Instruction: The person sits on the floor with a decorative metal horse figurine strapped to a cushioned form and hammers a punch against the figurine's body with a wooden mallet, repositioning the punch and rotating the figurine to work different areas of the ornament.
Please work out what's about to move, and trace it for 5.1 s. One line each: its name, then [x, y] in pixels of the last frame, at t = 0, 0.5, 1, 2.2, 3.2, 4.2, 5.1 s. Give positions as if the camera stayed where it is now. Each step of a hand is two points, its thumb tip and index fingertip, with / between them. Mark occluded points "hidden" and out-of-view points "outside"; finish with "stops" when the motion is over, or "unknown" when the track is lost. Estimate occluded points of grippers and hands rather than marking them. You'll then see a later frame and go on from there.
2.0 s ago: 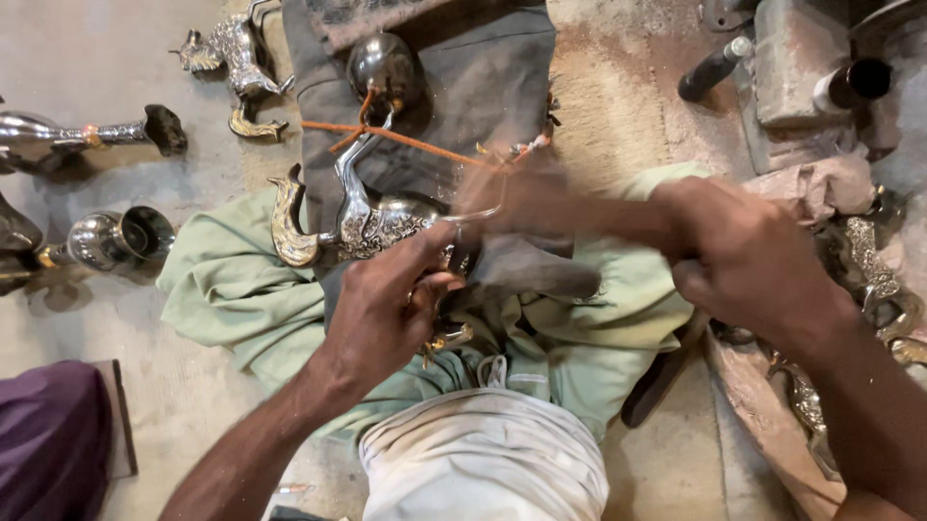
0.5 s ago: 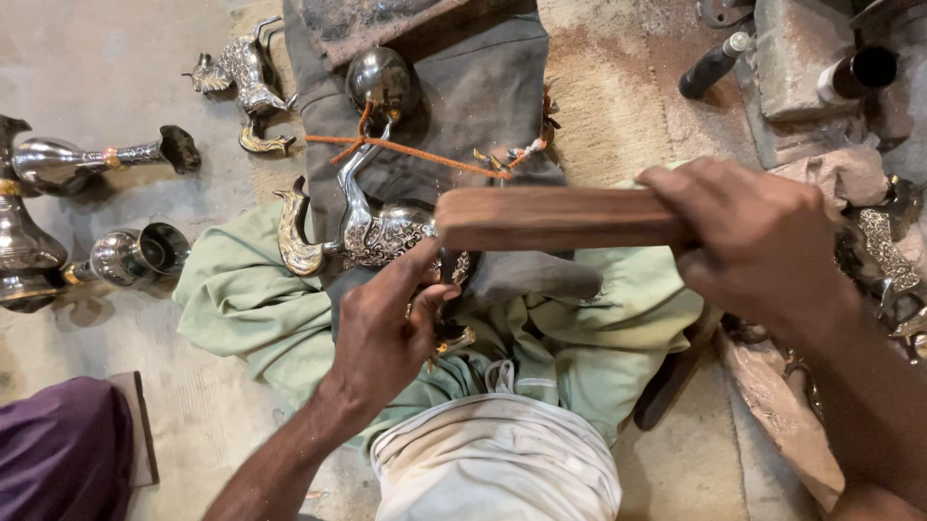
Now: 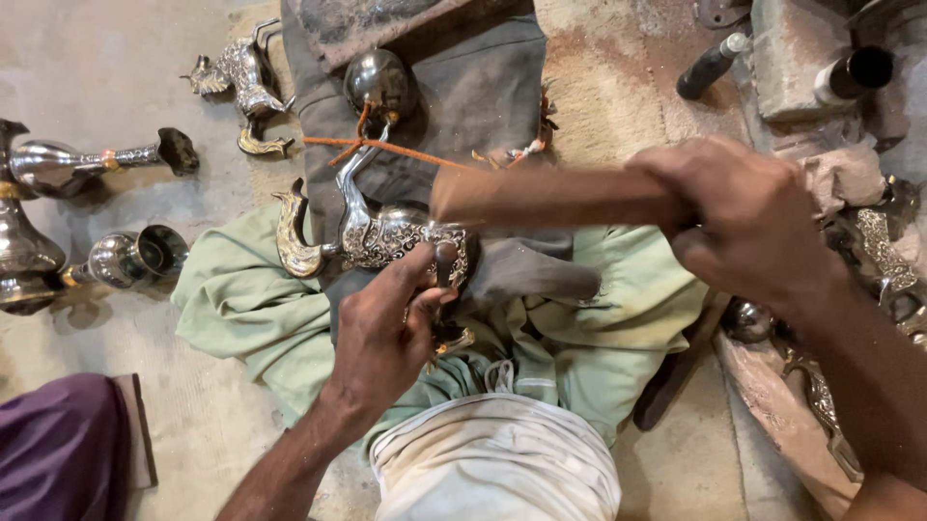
wooden mallet stick: [587, 197] [600, 200] [625, 180] [585, 223] [634, 275] [646, 254] [622, 223]
dark metal punch: [443, 262] [442, 261] [436, 263] [438, 265] [514, 247] [487, 244] [465, 248]
left hand: [413, 297]/[431, 240] [418, 295]/[429, 240] [423, 296]/[429, 242] [422, 304]/[428, 244] [442, 295]/[510, 231] [453, 280]/[492, 221] [433, 278]/[466, 220]
right hand: [667, 207]/[640, 164] [655, 202]/[648, 170] [654, 226]/[664, 180] [659, 243]/[634, 194] [612, 315]/[652, 275] [637, 307]/[669, 247] [702, 246]/[682, 196]

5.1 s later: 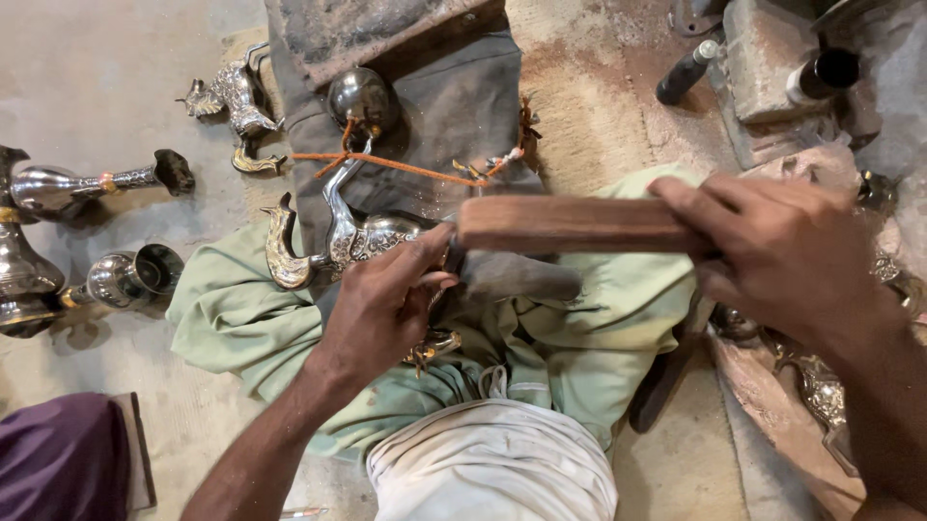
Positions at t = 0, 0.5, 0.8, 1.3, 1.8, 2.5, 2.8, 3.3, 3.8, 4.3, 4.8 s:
wooden mallet stick: [608, 226] [614, 186] [606, 195] [595, 196] [680, 100] [589, 164] [611, 183] [546, 376] stops
dark metal punch: [453, 255] [448, 249] [448, 258] [452, 256] [453, 255] [458, 260] [463, 265] [310, 299] [353, 347] [327, 291] [460, 141]
orange cord: [398, 166] [398, 166] [398, 166] [398, 166] [398, 166] [398, 166] [398, 166] [398, 166] [409, 155] [386, 171] [388, 125]
left hand: [424, 285]/[453, 227] [422, 281]/[443, 220] [424, 283]/[443, 223] [435, 283]/[442, 225] [439, 287]/[441, 231] [447, 292]/[444, 234] [444, 302]/[456, 242] [341, 319]/[297, 263] [379, 368]/[343, 310] [364, 316]/[338, 264] [442, 180]/[468, 113]
right hand: [687, 246]/[665, 196] [666, 188]/[664, 151] [677, 177]/[662, 151] [686, 173]/[679, 133] [670, 187]/[693, 130] [676, 184]/[663, 140] [690, 218]/[674, 173] [629, 256]/[636, 245] [566, 61]/[549, 44] outside [559, 31]/[547, 11]

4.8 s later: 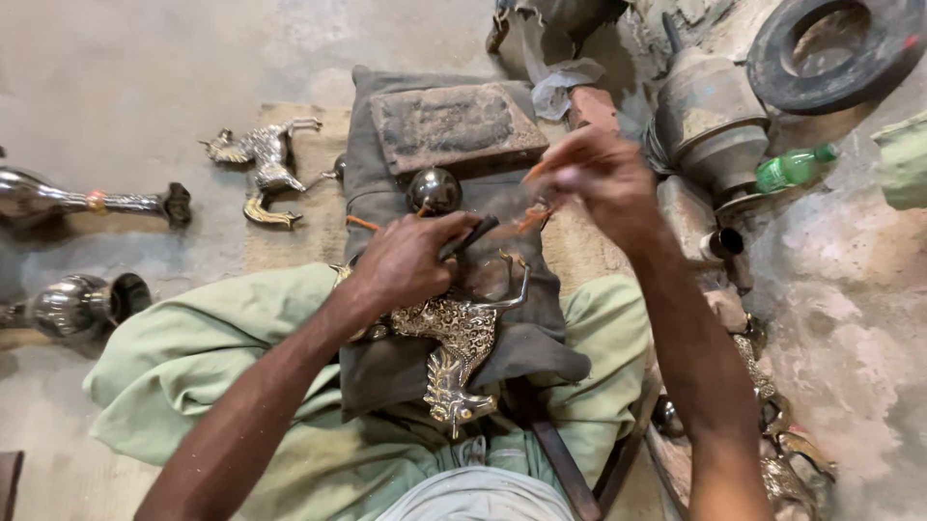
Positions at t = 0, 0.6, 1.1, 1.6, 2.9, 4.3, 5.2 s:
engraved metal horse figurine on a ball: [446, 318] [443, 315] [444, 313] [478, 287] [432, 256] stops
dark metal punch: [468, 237] [369, 78] [367, 94] [370, 85] [292, 263] [340, 267] [355, 213]
orange cord: [514, 224] [436, 110] [432, 134] [448, 120] [436, 306] [450, 301] [459, 320]
left hand: [446, 267]/[478, 217] [378, 114]/[379, 55] [382, 131]/[385, 72] [389, 125]/[394, 68] [296, 303]/[301, 253] [346, 302]/[346, 255] [378, 231]/[355, 246]
right hand: [563, 178]/[557, 163] [455, 275]/[397, 257] [441, 266]/[417, 254] [527, 267]/[518, 251] [547, 319]/[568, 322] [507, 336]/[508, 320] [450, 185]/[418, 55]

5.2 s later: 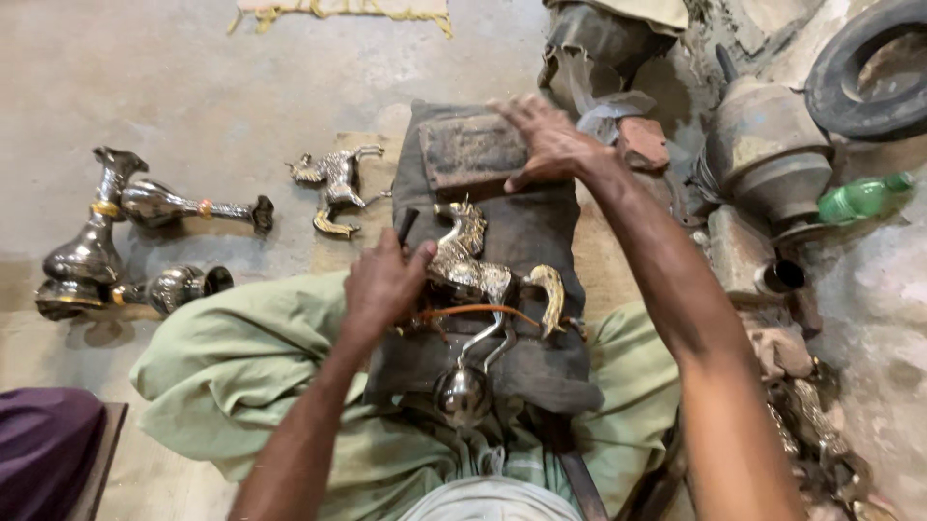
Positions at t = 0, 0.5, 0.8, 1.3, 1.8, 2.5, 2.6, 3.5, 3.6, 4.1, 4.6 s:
dark metal punch: [404, 229] [378, 258] [388, 258] [374, 309] [315, 262] [349, 293] [350, 314] [352, 316] [365, 315] [328, 282] [361, 275]
orange cord: [471, 308] [471, 308] [471, 308] [458, 323] [449, 311] [451, 311] [454, 311] [454, 316] [457, 316] [467, 312] [464, 311]
flat worn brick slab: [485, 152] [492, 229] stops
left hand: [423, 246]/[402, 260] [400, 257]/[389, 283] [417, 262]/[408, 277] [404, 340]/[398, 294] [358, 292]/[335, 292] [383, 329]/[356, 319] [382, 338]/[373, 324] [395, 331]/[364, 337] [398, 328]/[369, 333] [369, 319]/[337, 304] [401, 311]/[372, 295]
right hand: [490, 206]/[467, 89] [507, 233]/[492, 146] [577, 275]/[577, 253] [542, 308]/[548, 270] [537, 312]/[547, 274] [536, 302]/[545, 268] [534, 304]/[544, 270] [531, 299]/[539, 267] [531, 298]/[538, 267] [574, 328]/[571, 318] [552, 267]/[553, 253]

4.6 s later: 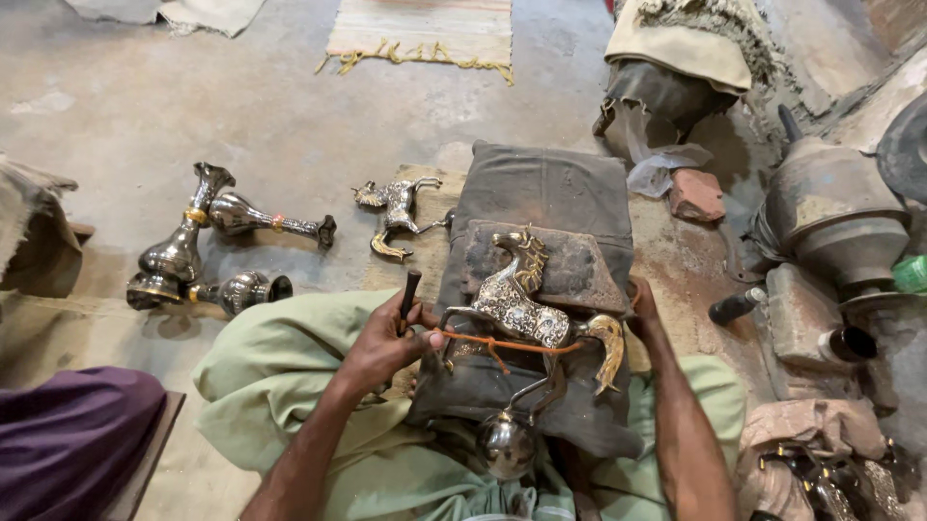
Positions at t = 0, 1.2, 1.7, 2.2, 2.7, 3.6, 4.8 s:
wooden mallet stick: [579, 499] [579, 499] [619, 405] [779, 262] [588, 173] [597, 169] [600, 146]
dark metal punch: [407, 300] [399, 298] [474, 272] [523, 288] [541, 294] stops
orange cord: [510, 344] [492, 351] stops
left hand: [441, 340]/[415, 320] [423, 340]/[404, 323] [479, 306]/[489, 279] [515, 325]/[540, 284] [533, 330]/[555, 273] [522, 331]/[552, 279] [525, 338]/[553, 281]
right hand: [594, 312]/[596, 299] [605, 486]/[606, 468] outside outside [792, 301]/[789, 262] [821, 290]/[791, 252] [821, 301]/[808, 271]

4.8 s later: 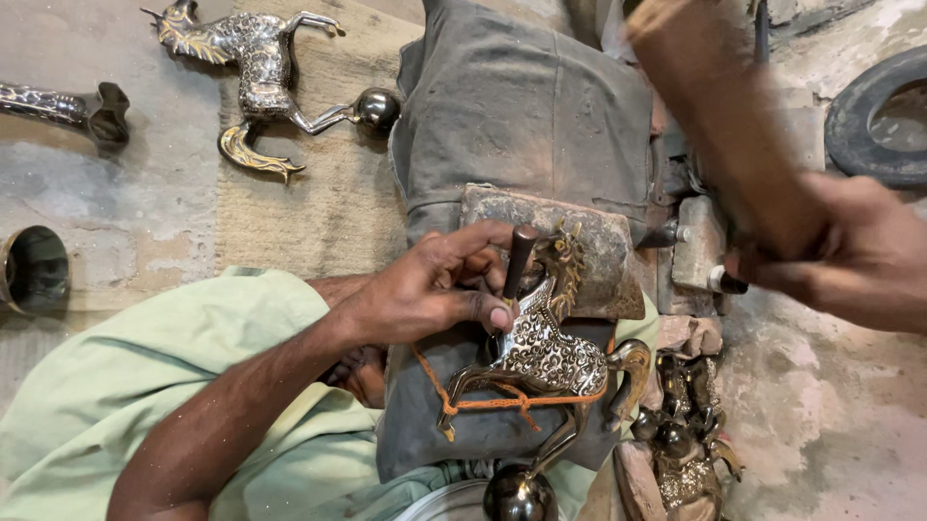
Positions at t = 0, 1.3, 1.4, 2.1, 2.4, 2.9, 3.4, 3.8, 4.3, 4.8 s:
wooden mallet stick: [731, 137] [703, 214] [675, 236] [712, 218] [757, 195] [697, 258] [696, 275] [685, 308] [674, 347] [720, 413]
dark metal punch: [517, 265] [527, 275] [529, 277] [546, 276] [558, 284] [566, 286] [564, 301] [556, 315] [572, 334] [568, 341]
left hand: [507, 323]/[536, 243] [507, 331]/[539, 256] [508, 332]/[539, 254] [525, 335]/[559, 268] [532, 338]/[570, 261] [535, 340]/[582, 265] [530, 349]/[580, 269] [519, 360]/[575, 293] [527, 372]/[599, 324] [509, 375]/[587, 336]
right hand: [752, 268]/[748, 235] [731, 291]/[733, 260] [735, 286]/[734, 257] [738, 291]/[740, 266] [729, 287]/[735, 275] [740, 299]/[743, 275] [734, 321]/[749, 288] [710, 351]/[737, 312] [669, 390]/[700, 366] [622, 443]/[670, 413]

